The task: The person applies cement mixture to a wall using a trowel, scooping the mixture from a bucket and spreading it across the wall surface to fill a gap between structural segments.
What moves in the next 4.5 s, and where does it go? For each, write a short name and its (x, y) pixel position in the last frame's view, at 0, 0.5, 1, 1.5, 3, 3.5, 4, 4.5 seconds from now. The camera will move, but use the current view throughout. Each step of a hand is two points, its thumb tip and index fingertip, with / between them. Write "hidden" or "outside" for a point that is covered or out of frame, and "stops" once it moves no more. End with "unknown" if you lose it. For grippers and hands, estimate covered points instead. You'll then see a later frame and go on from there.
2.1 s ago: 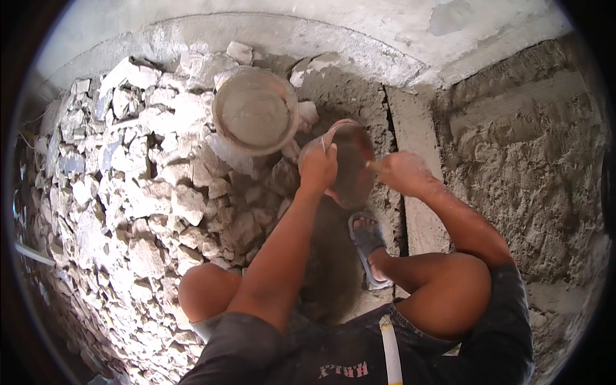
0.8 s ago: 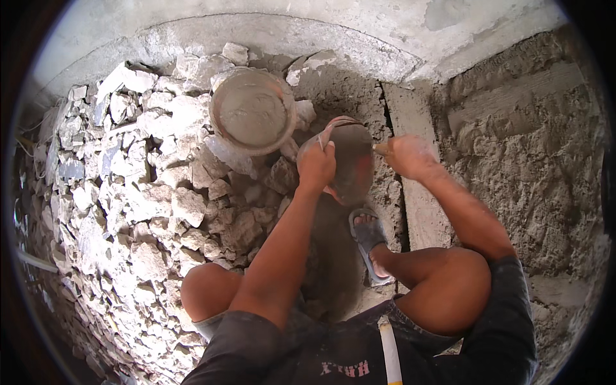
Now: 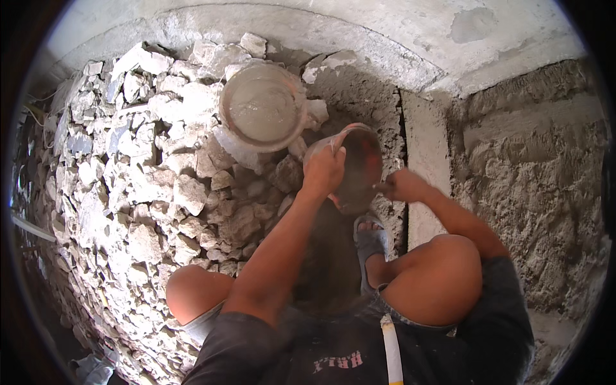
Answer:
pointed trowel with wooden handle: (372, 188) (376, 181) (397, 116) (508, 114) (452, 115) (465, 133) (459, 120) (470, 135)
orange bucket of dark mortar: (349, 167) (350, 155) (336, 156) (342, 149) (340, 150) (342, 148) (336, 153) (329, 157)
left hand: (339, 150)/(337, 137) (327, 130)/(321, 142) (305, 130)/(302, 132) (319, 123)/(313, 121) (314, 125)/(311, 122) (315, 123)/(306, 128) (311, 129)/(302, 132) (301, 137)/(297, 141)
right hand: (390, 193)/(394, 187) (390, 200)/(394, 193) (421, 150)/(422, 146) (505, 137)/(504, 143) (462, 133)/(459, 135) (469, 148)/(466, 153) (447, 127)/(447, 131) (457, 143)/(457, 145)

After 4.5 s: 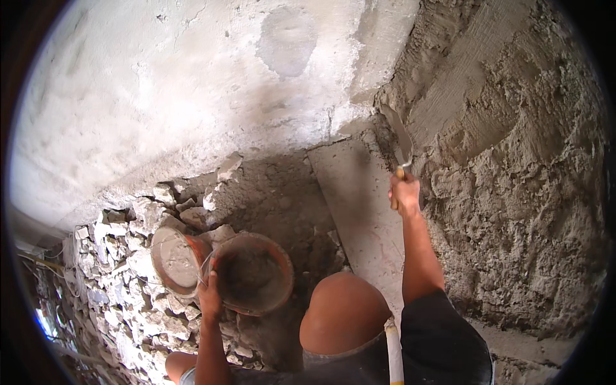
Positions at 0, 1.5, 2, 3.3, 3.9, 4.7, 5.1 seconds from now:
pointed trowel with wooden handle: (403, 156) (381, 170) (373, 164) (443, 120) (409, 125) (304, 243) (309, 278)
orange bucket of dark mortar: (250, 273) (260, 274) (257, 277) (261, 276) (261, 274) (276, 275) (270, 277)
left hand: (213, 273)/(219, 272) (223, 276)/(231, 287) (221, 283)/(233, 293) (228, 278)/(236, 290) (229, 273)/(234, 286) (248, 263)/(247, 254) (253, 261)/(253, 261)
right hand: (392, 176)/(394, 178) (371, 186)/(372, 191) (369, 165)/(366, 170) (452, 151)/(439, 150) (402, 145)/(408, 144) (320, 241)/(319, 234) (322, 279)/(320, 271)

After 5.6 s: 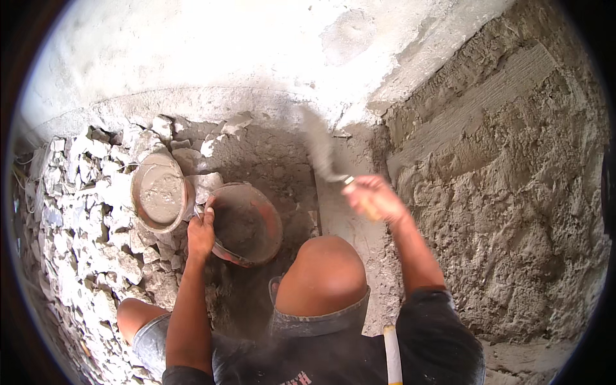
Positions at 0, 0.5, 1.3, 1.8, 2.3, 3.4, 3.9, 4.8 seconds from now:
pointed trowel with wooden handle: (329, 171) (423, 151) (290, 223) (292, 197) (495, 86) (443, 105) (434, 118) (426, 98)
orange bucket of dark mortar: (244, 224) (254, 222) (264, 226) (243, 220) (248, 217) (255, 221) (259, 220) (254, 220)
left hand: (211, 208)/(211, 208) (229, 202)/(227, 215) (245, 206)/(244, 206) (208, 202)/(213, 197) (215, 196)/(218, 192) (230, 200)/(227, 210) (235, 200)/(231, 208) (228, 206)/(226, 214)
right hand: (354, 189)/(351, 189) (429, 169)/(426, 173) (297, 237)/(298, 232) (320, 215)/(322, 214) (501, 111)/(492, 109) (435, 112)/(431, 118) (421, 126)/(418, 132) (410, 100)/(405, 103)

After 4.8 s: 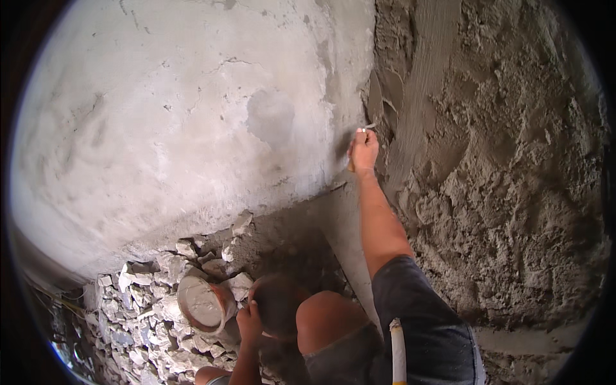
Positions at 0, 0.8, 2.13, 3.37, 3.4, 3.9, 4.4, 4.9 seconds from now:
pointed trowel with wooden handle: (372, 118) (377, 154) (393, 102) (370, 172) (379, 166) (376, 133) (379, 104) (367, 111)
left hand: (251, 303)/(255, 308) (263, 299)/(265, 305) (262, 304)/(265, 311) (252, 306)/(255, 317) stops
right hand: (358, 132)/(356, 138) (374, 164)/(378, 166) (388, 130)/(396, 121) (366, 187)/(369, 187) (371, 183)/(374, 184) (373, 143)/(377, 146) (376, 117)/(383, 118) (368, 148)/(375, 140)

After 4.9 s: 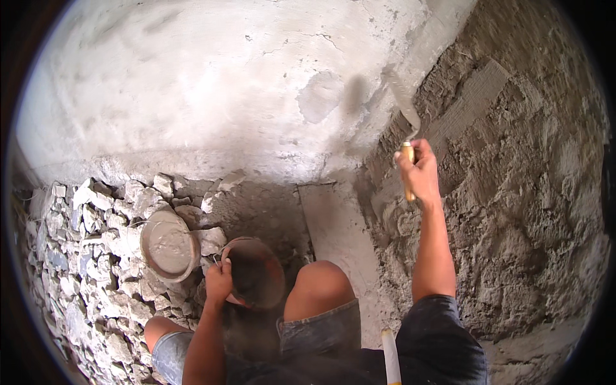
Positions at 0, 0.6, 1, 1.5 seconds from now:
pointed trowel with wooden handle: (412, 129) (420, 158) (389, 155) (411, 138)
right hand: (401, 154)/(407, 151) (412, 162)/(414, 164) (390, 168)/(395, 169) (408, 143)/(410, 146)

